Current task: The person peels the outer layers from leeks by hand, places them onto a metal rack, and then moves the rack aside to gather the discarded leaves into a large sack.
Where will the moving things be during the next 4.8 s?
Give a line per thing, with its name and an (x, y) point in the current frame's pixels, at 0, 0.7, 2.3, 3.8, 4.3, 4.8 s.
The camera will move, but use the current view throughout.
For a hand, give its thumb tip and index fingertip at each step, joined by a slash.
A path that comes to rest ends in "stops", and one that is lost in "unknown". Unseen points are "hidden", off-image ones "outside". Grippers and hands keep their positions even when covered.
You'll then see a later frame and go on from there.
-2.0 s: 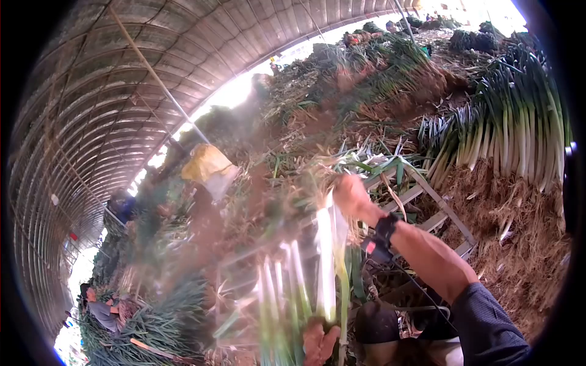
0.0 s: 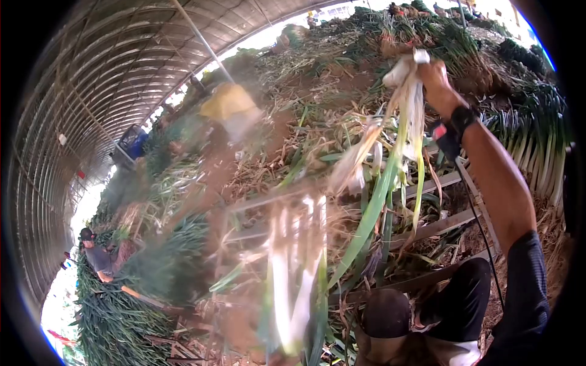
bunch of leeks: (289, 316) (288, 324) (284, 290) hidden hidden hidden
left hand: (292, 358)/(295, 351) (298, 345)/(305, 335) (297, 309)/(292, 294) unknown
right hand: (416, 77)/(409, 69) (336, 253)/(323, 235) (392, 292)/(383, 280) unknown

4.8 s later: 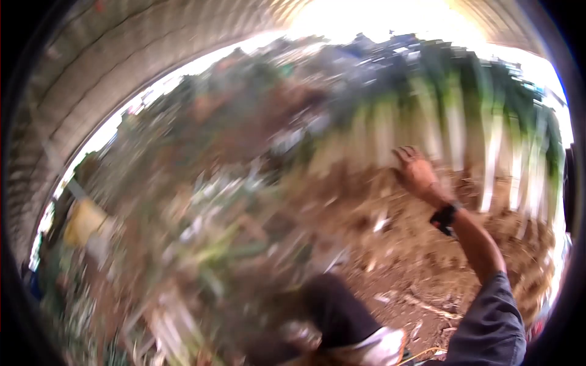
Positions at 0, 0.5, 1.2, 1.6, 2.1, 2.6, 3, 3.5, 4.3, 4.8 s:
bunch of leeks: (179, 340) (179, 340) (179, 340) (179, 340) (183, 350) (171, 344) (169, 345) (169, 350) (178, 350) (183, 348)

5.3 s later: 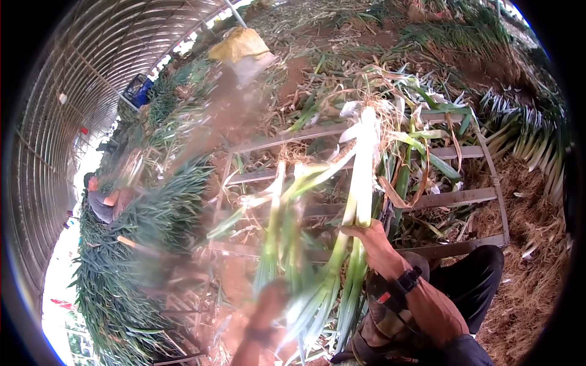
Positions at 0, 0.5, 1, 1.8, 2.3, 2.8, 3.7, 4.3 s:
bunch of leeks: (354, 231) (366, 223) (375, 219) (367, 222) (363, 222) (351, 217) (329, 242) (323, 259)
left hand: (294, 293)/(289, 289) (291, 228)/(272, 213) (306, 215)/(299, 217) (281, 233)/(277, 231) (338, 248)/(335, 233) (371, 258)/(368, 240) (357, 264)/(350, 246) (347, 284)/(345, 257)
right hand: (345, 230)/(344, 227) (358, 223)/(357, 218) (370, 222)/(367, 215) (362, 240)/(355, 227) (369, 246)/(353, 223) (337, 236)/(349, 208) (323, 270)/(332, 249) (351, 224)/(373, 169)

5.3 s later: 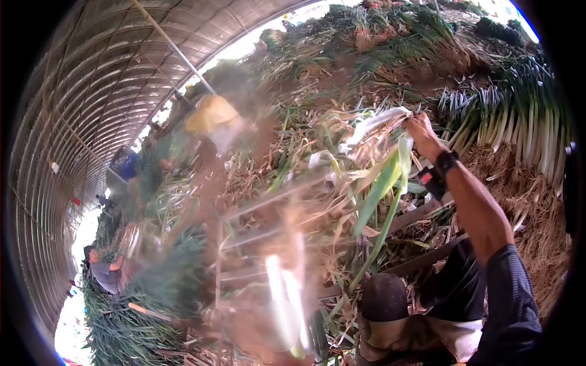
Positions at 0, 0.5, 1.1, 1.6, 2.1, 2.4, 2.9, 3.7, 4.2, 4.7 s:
bunch of leeks: (291, 325) (274, 309) (293, 322) (274, 319) (297, 308) (298, 314) (233, 312) (155, 298) (269, 237) (379, 262)
handful of leek peelings: (385, 165) (327, 294) (364, 184) (385, 247) (276, 118) hidden hidden hidden hidden hidden
left hand: (308, 350)/(300, 334) (289, 336)/(288, 322) (304, 337)/(305, 327) (285, 340)/(285, 323) (290, 325)/(314, 317) (304, 343)/(300, 322) (257, 321)/(239, 296) (138, 274)/(129, 264) (283, 227)/(271, 213) (408, 252)/(409, 233)
right hand: (397, 128)/(399, 132) (330, 277)/(305, 256) (373, 154)/(371, 153) (393, 229)/(391, 227) (287, 236)/(283, 220) (310, 186)/(312, 187) (325, 342)/(310, 331) (402, 233)/(395, 213) (394, 251)/(372, 214) (454, 251)/(440, 222)

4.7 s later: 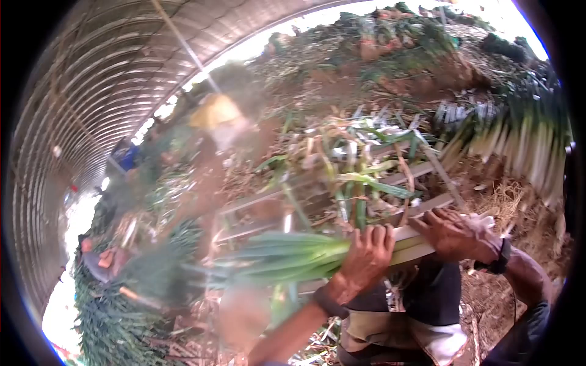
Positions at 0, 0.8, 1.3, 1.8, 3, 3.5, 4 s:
bunch of leeks: (357, 252) (351, 269) (349, 266) (337, 266) (441, 214) hidden hidden
left hand: (385, 244)/(386, 226) (344, 280)/(334, 269) (304, 275)/(299, 266) (307, 271)/(304, 265) (362, 247)/(359, 246) (419, 247)/(418, 242) (398, 252)/(396, 245)
right hand: (430, 246)/(415, 218) (436, 266)/(420, 242) (435, 272)/(421, 241) (432, 271)/(420, 240) (434, 208)/(436, 199) unknown

